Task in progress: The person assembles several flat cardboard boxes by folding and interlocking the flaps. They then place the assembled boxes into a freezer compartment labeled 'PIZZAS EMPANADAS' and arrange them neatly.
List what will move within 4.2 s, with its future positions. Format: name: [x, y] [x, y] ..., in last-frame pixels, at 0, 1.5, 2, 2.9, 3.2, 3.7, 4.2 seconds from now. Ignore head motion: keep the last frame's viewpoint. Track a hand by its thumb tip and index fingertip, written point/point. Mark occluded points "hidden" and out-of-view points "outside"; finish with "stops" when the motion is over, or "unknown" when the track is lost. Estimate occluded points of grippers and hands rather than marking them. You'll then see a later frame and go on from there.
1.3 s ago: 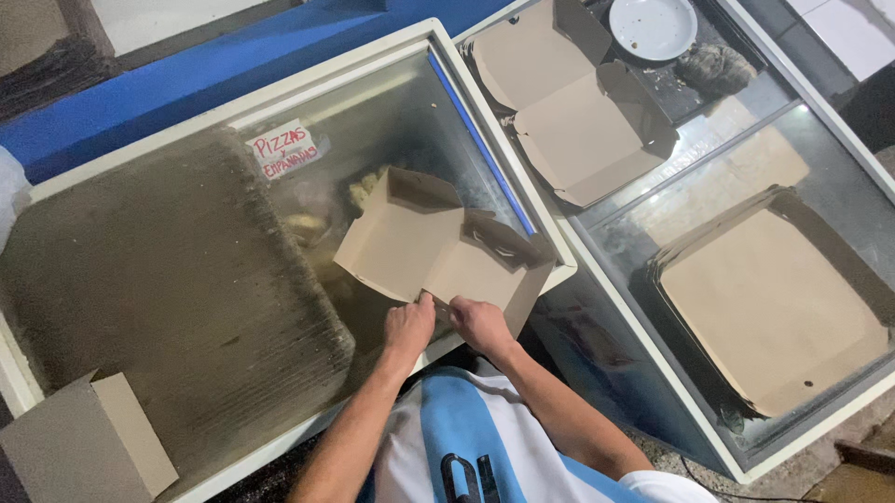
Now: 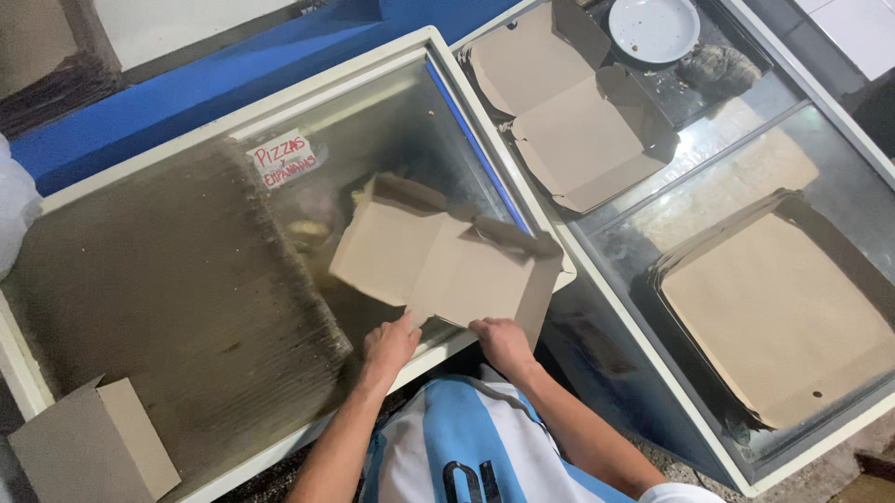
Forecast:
brown cardboard clamshell box: [445, 263] [432, 268] [425, 268] [435, 271] [435, 265] [416, 265] [417, 262]
left hand: [419, 331]/[413, 319] [369, 337]/[363, 345] [354, 348]/[349, 357] [336, 237]/[343, 226] [332, 236]/[337, 235] [304, 237]/[289, 222] [337, 309]/[326, 300]
right hand: [481, 336]/[475, 333] [390, 329]/[391, 328] [396, 323]/[394, 321] [360, 237]/[351, 226] [360, 244]/[362, 243] [385, 241]/[376, 218] [527, 265]/[547, 242]

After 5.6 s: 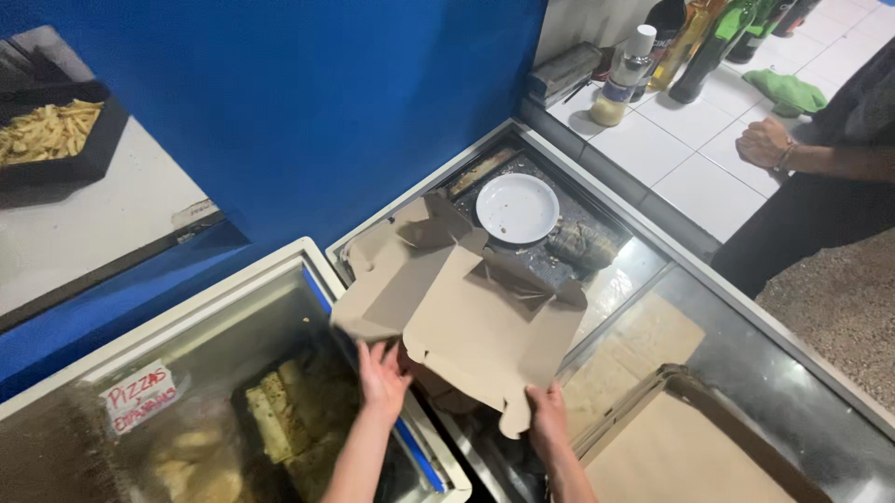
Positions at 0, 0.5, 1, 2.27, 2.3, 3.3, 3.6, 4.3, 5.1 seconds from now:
brown cardboard clamshell box: [454, 319] [444, 300] [444, 299] [449, 283] stops
left hand: [359, 345]/[383, 338] [441, 332]/[419, 315] [464, 366]/[434, 320] outside outside outside outside outside outside
right hand: [528, 387]/[533, 373] [486, 379]/[500, 394] [492, 389]/[499, 357] outside outside outside outside outside outside

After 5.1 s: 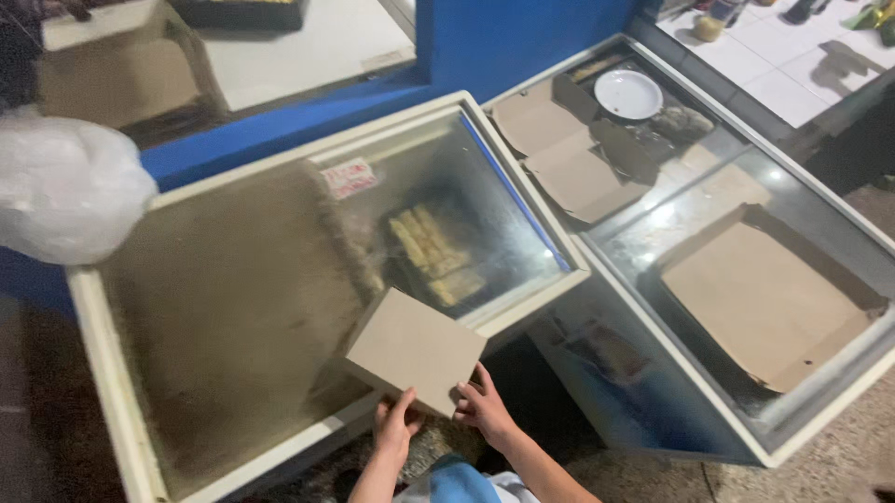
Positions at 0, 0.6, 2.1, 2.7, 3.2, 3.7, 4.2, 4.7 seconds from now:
brown cardboard clamshell box: [414, 351] [466, 309] [453, 261] [462, 249] [489, 235] stops
left hand: [412, 389]/[404, 391] [468, 351]/[473, 349] [498, 267]/[483, 259] [510, 315]/[512, 315] [514, 312]/[514, 311] [494, 315]/[494, 311] [483, 318]/[475, 300] [511, 293]/[505, 297]
right hand: [460, 384]/[468, 362] [525, 312]/[522, 305] [515, 282]/[508, 262] [537, 285]/[519, 260] [518, 290]/[520, 288] [504, 302]/[504, 297] [501, 287]/[498, 286] [531, 292]/[519, 287]

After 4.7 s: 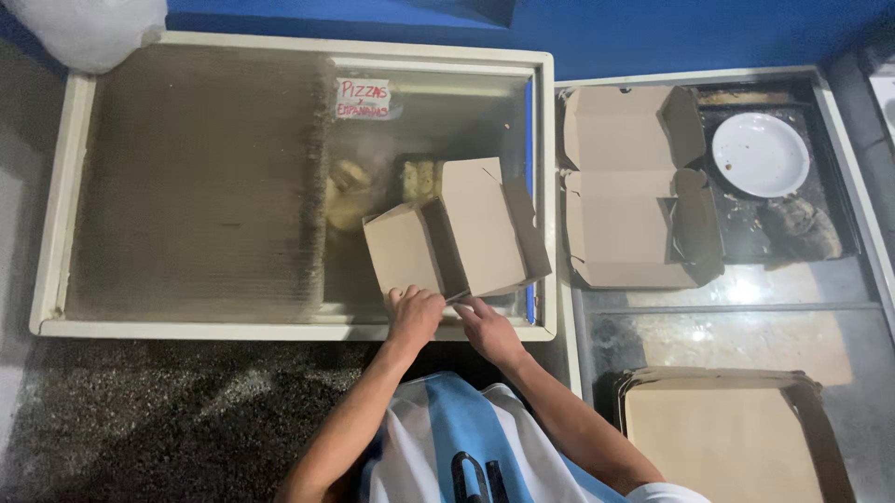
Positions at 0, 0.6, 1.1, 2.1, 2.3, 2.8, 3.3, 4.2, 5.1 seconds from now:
brown cardboard clamshell box: [453, 238] [450, 239] [453, 240] [460, 255] [464, 253] [454, 249] [438, 246] [447, 257] [442, 266]
left hand: [442, 312]/[434, 312] [436, 296]/[431, 307] [443, 295]/[437, 308] [365, 222]/[370, 208] [379, 230]/[389, 216] [370, 211]/[375, 214] [385, 204]/[389, 187] [414, 209]/[424, 210] [408, 211]/[419, 217]
right hand: [465, 323]/[456, 310] [460, 307]/[460, 309] [461, 313]/[464, 313] [427, 252]/[423, 240] [406, 237]/[400, 228] [402, 220]/[409, 223] [422, 212]/[425, 201] [447, 209]/[446, 210] [444, 221]/[440, 218]

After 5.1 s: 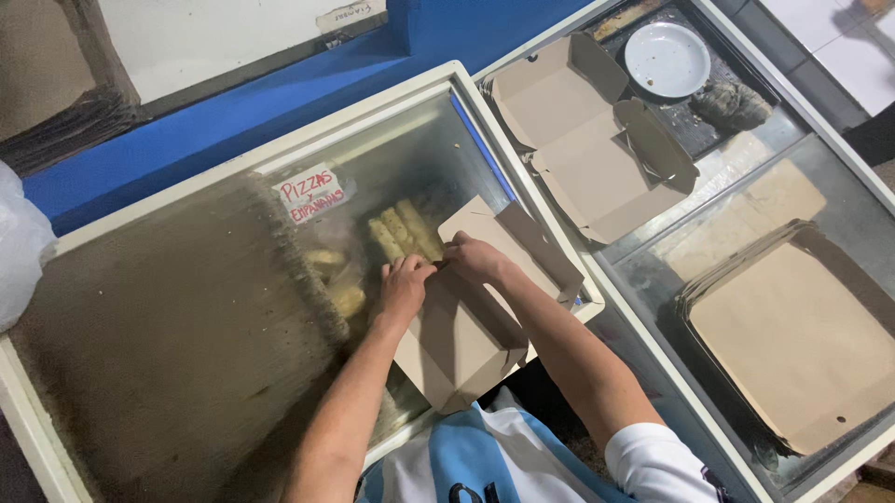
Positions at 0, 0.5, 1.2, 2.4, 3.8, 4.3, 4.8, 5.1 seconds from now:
brown cardboard clamshell box: [478, 305] [478, 303] [463, 305] [452, 307] [452, 311] [503, 278] [578, 182] [582, 147]
left hand: [421, 274]/[433, 274] [417, 280]/[427, 275] [392, 287]/[396, 286] [544, 313]/[536, 325] [362, 398]/[362, 399] [383, 321]/[369, 307] [489, 144]/[474, 135] [535, 89]/[499, 77]
right hand: [454, 264]/[447, 262] [444, 267]/[442, 256] [541, 254]/[543, 236] [562, 316]/[569, 315] [554, 268]/[572, 269] [623, 294]/[626, 283] [668, 254]/[671, 244] [638, 212]/[642, 215]

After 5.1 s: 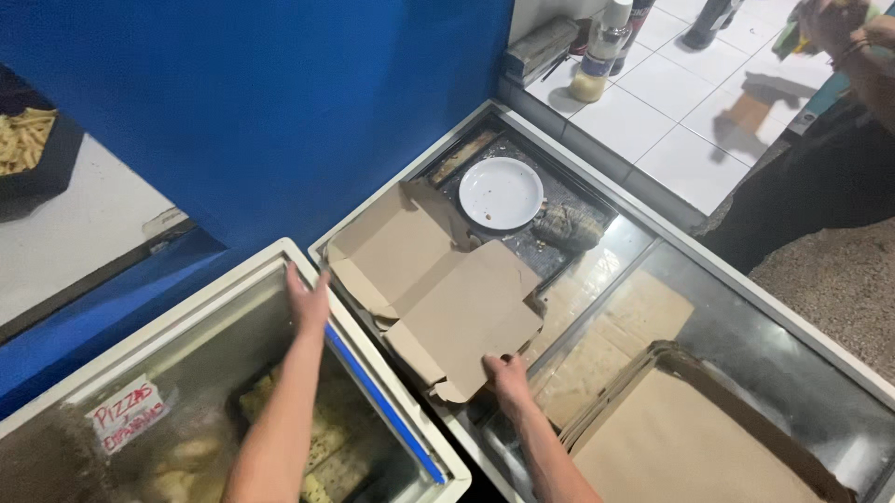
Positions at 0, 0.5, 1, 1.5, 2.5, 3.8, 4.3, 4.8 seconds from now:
square cardboard pizza tray: [692, 450] [692, 450] [692, 450] [692, 450] [692, 450] [681, 478] [654, 462] [363, 485]
left hand: [326, 270]/[291, 262] [460, 361]/[441, 319] [486, 396]/[478, 369] outside [569, 463]/[560, 439] [568, 467]/[561, 438] [534, 485]/[531, 463] outside
right hand: [484, 357]/[493, 356] [499, 359]/[508, 372] [513, 454]/[532, 483] outside outside outside outside outside

